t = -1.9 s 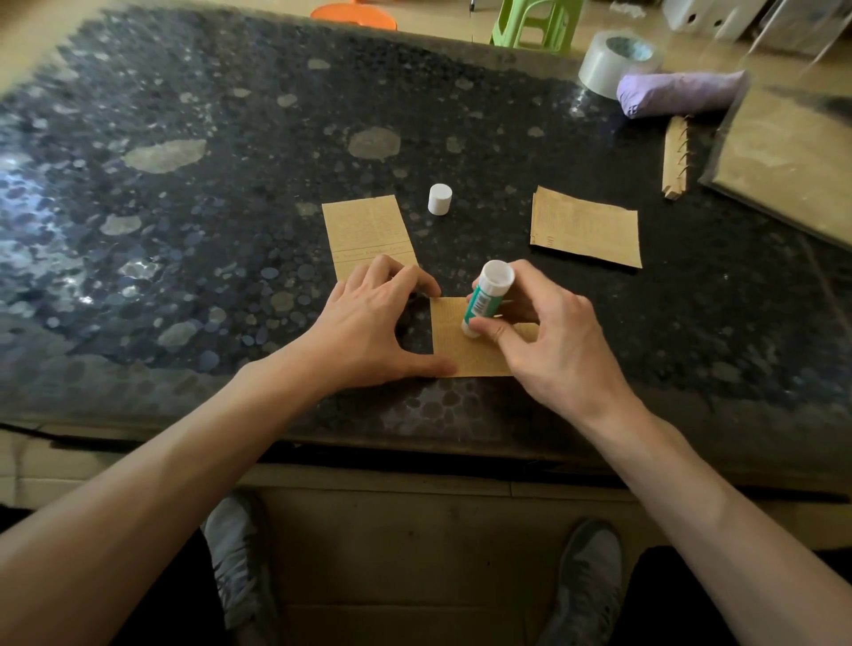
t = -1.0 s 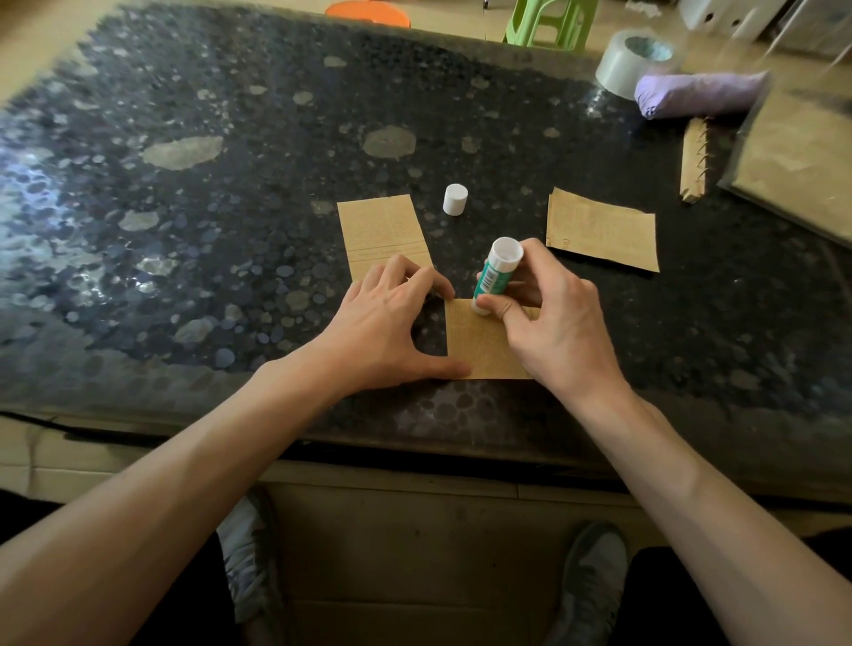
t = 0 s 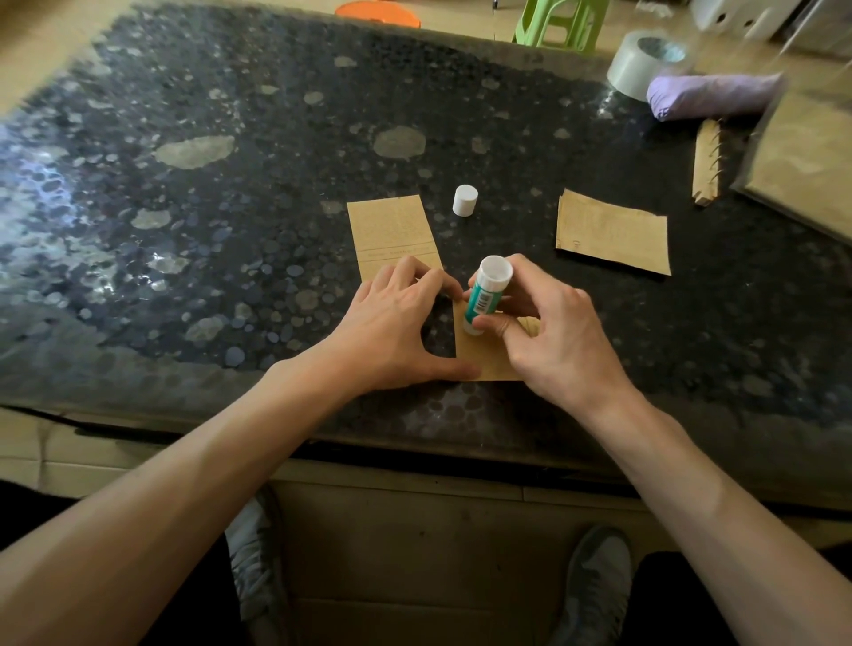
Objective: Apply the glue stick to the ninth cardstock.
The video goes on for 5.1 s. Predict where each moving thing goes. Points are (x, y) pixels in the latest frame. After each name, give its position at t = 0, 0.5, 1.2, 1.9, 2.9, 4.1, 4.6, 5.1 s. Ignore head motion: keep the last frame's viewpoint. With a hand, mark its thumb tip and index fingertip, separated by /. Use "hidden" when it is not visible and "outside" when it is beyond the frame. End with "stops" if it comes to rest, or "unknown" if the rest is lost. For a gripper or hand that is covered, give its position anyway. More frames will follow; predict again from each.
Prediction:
green and white glue stick: (485, 294) (482, 281) (494, 282) (475, 287) (513, 255) (538, 278) (568, 280) (594, 282)
right hand: (477, 315)/(479, 283) (473, 300)/(482, 272) (466, 292)/(472, 273) (465, 306)/(460, 272) (494, 272)/(503, 236) (524, 296)/(525, 259) (553, 295)/(558, 259) (580, 296)/(589, 261)

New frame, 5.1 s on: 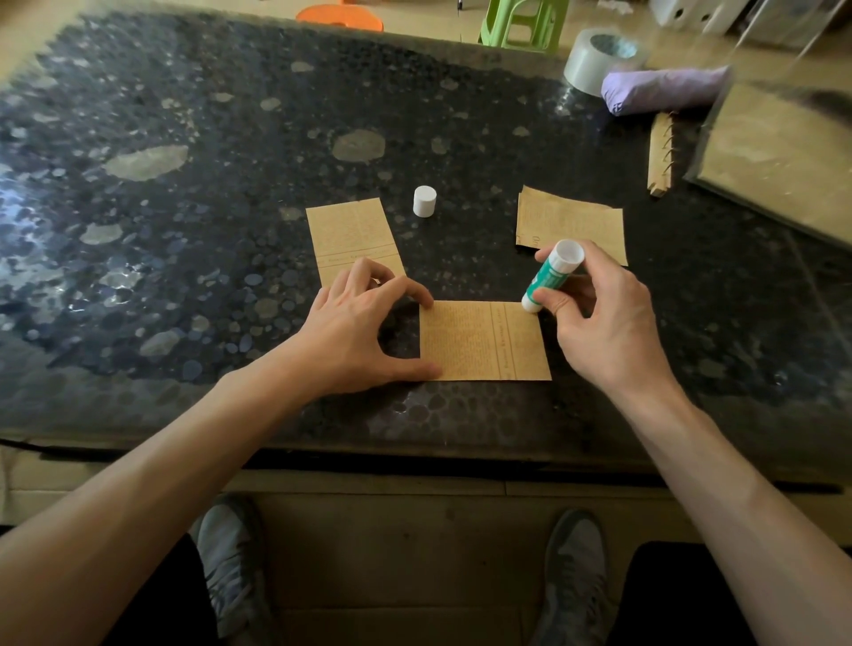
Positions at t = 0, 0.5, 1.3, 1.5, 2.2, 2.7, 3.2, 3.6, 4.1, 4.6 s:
green and white glue stick: (551, 276) (504, 280) (527, 293) (542, 291) (611, 265) (468, 304) (450, 309) (450, 313) (452, 318) (451, 328)
left hand: (441, 371)/(434, 299) (441, 370)/(434, 297) (441, 371)/(432, 299) (441, 371)/(432, 298) (441, 370)/(433, 300) (449, 375)/(430, 301) (424, 329)/(430, 291) (433, 322)/(429, 296) stops
right hand: (538, 290)/(545, 255) (495, 295)/(506, 250) (516, 308)/(519, 283) (533, 307)/(536, 282) (586, 274)/(606, 251) (457, 321)/(458, 273) (428, 329)/(442, 291) (435, 334)/(440, 298) (436, 338)/(440, 304) (438, 352)/(439, 314)

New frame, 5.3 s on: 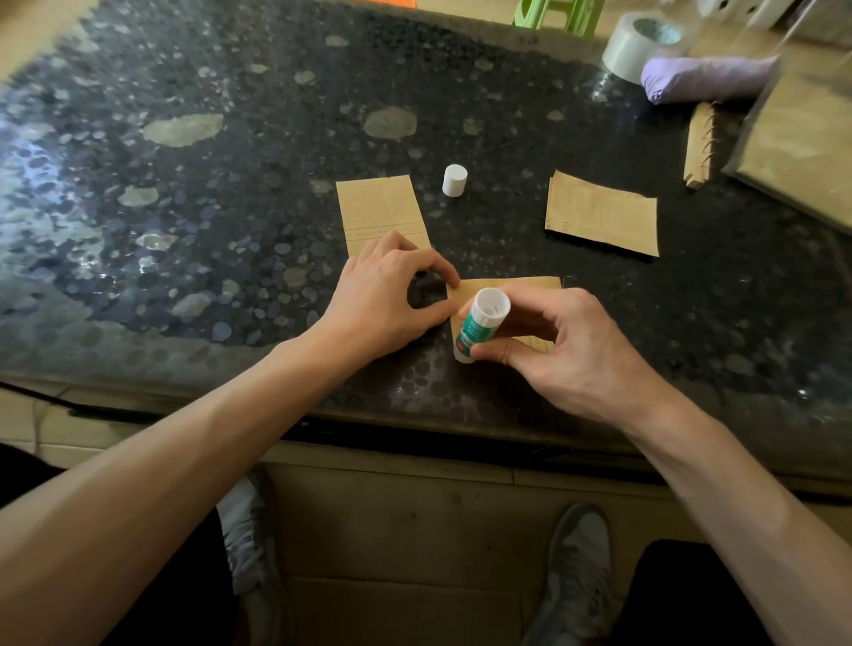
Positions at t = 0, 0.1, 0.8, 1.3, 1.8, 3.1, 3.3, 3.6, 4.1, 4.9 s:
green and white glue stick: (479, 325) (481, 326) (484, 290) (481, 297) (479, 311) (489, 288) (492, 290) (490, 295) (493, 309) (525, 275)
right hand: (474, 347)/(460, 309) (475, 348)/(460, 312) (462, 309)/(471, 274) (467, 319)/(469, 283) (467, 335)/(468, 301) (473, 308)/(481, 274) (476, 310)/(481, 278) (476, 317)/(475, 282) (479, 333)/(479, 299) (509, 292)/(511, 262)

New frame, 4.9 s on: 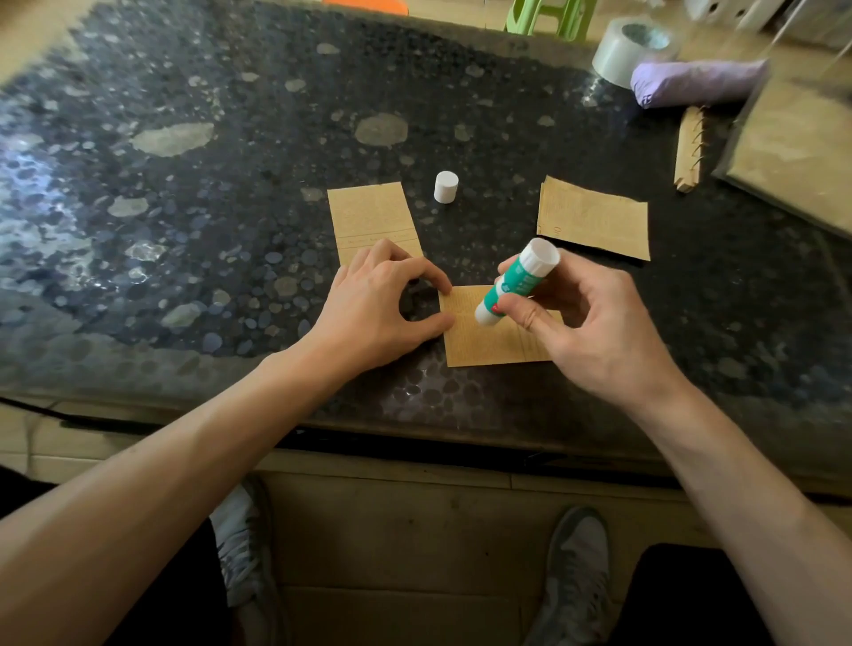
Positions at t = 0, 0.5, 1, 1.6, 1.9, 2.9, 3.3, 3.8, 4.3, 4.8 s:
green and white glue stick: (515, 282) (493, 291) (492, 296) (495, 310) (494, 319) (516, 292) (508, 295) (502, 305) (502, 315) (501, 331)
right hand: (499, 299)/(502, 269) (469, 309)/(484, 276) (479, 318)/(476, 282) (482, 333)/(483, 297) (483, 344)/(479, 307) (502, 312)/(504, 277) (487, 311)/(497, 277) (486, 327)/(491, 291) (490, 338)/(491, 299) (495, 354)/(484, 314)

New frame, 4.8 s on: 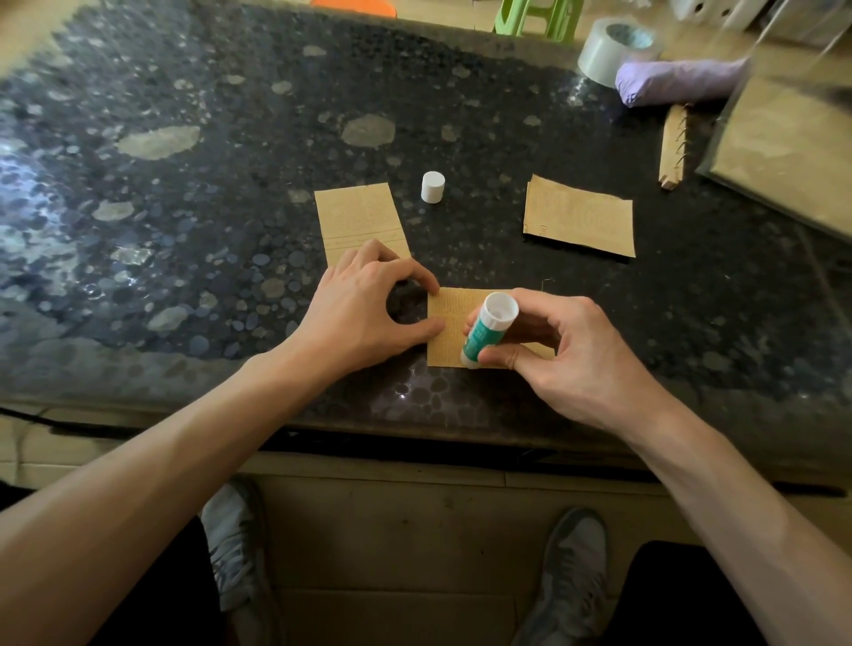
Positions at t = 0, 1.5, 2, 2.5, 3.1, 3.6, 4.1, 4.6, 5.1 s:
green and white glue stick: (487, 329) (476, 314) (477, 337) (495, 295) (493, 307) (494, 323) (516, 321) (506, 301) (505, 311)
right hand: (482, 352)/(470, 313) (475, 334)/(459, 303) (479, 357)/(458, 332) (476, 316)/(490, 284) (476, 331)/(483, 294) (481, 347)/(481, 305) (508, 344)/(508, 313) (490, 320)/(500, 295) (495, 329)/(493, 302)

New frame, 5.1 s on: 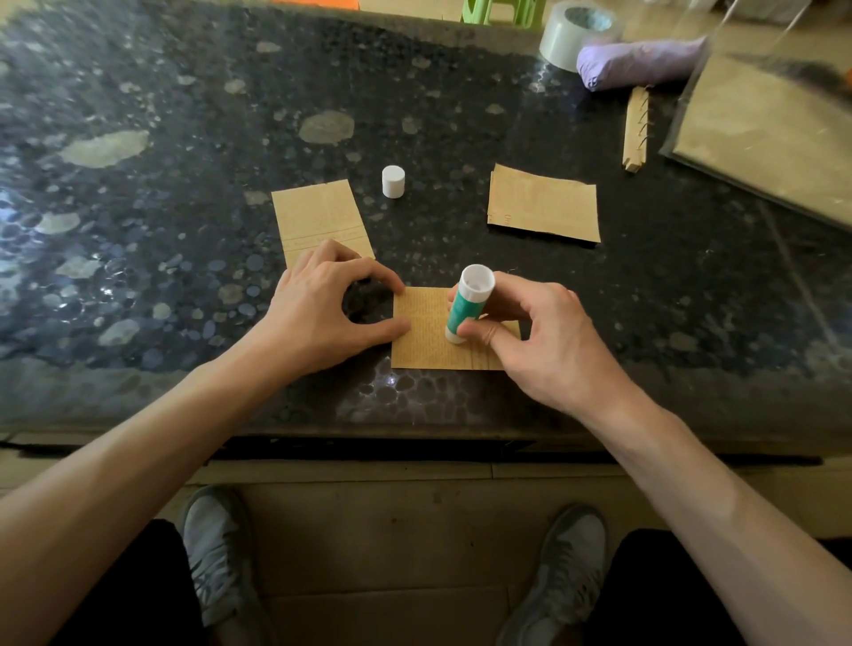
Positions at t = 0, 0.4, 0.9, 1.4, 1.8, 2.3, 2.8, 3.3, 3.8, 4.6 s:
green and white glue stick: (467, 304) (465, 304) (466, 310) (461, 325) (465, 335) (476, 282) (453, 281) (453, 296) (457, 316) (449, 286)
left hand: (413, 320)/(404, 282) (412, 320)/(403, 284) (412, 321)/(403, 284) (412, 322)/(403, 285) (413, 321)/(405, 283) (397, 317)/(391, 285) stops
right hand: (458, 323)/(455, 296) (438, 336)/(453, 282) (448, 336)/(453, 295) (452, 353)/(446, 312) (458, 361)/(449, 322) (459, 306)/(466, 274) (434, 306)/(449, 277) (441, 325)/(442, 283) (446, 348)/(438, 289) (429, 310)/(436, 277)

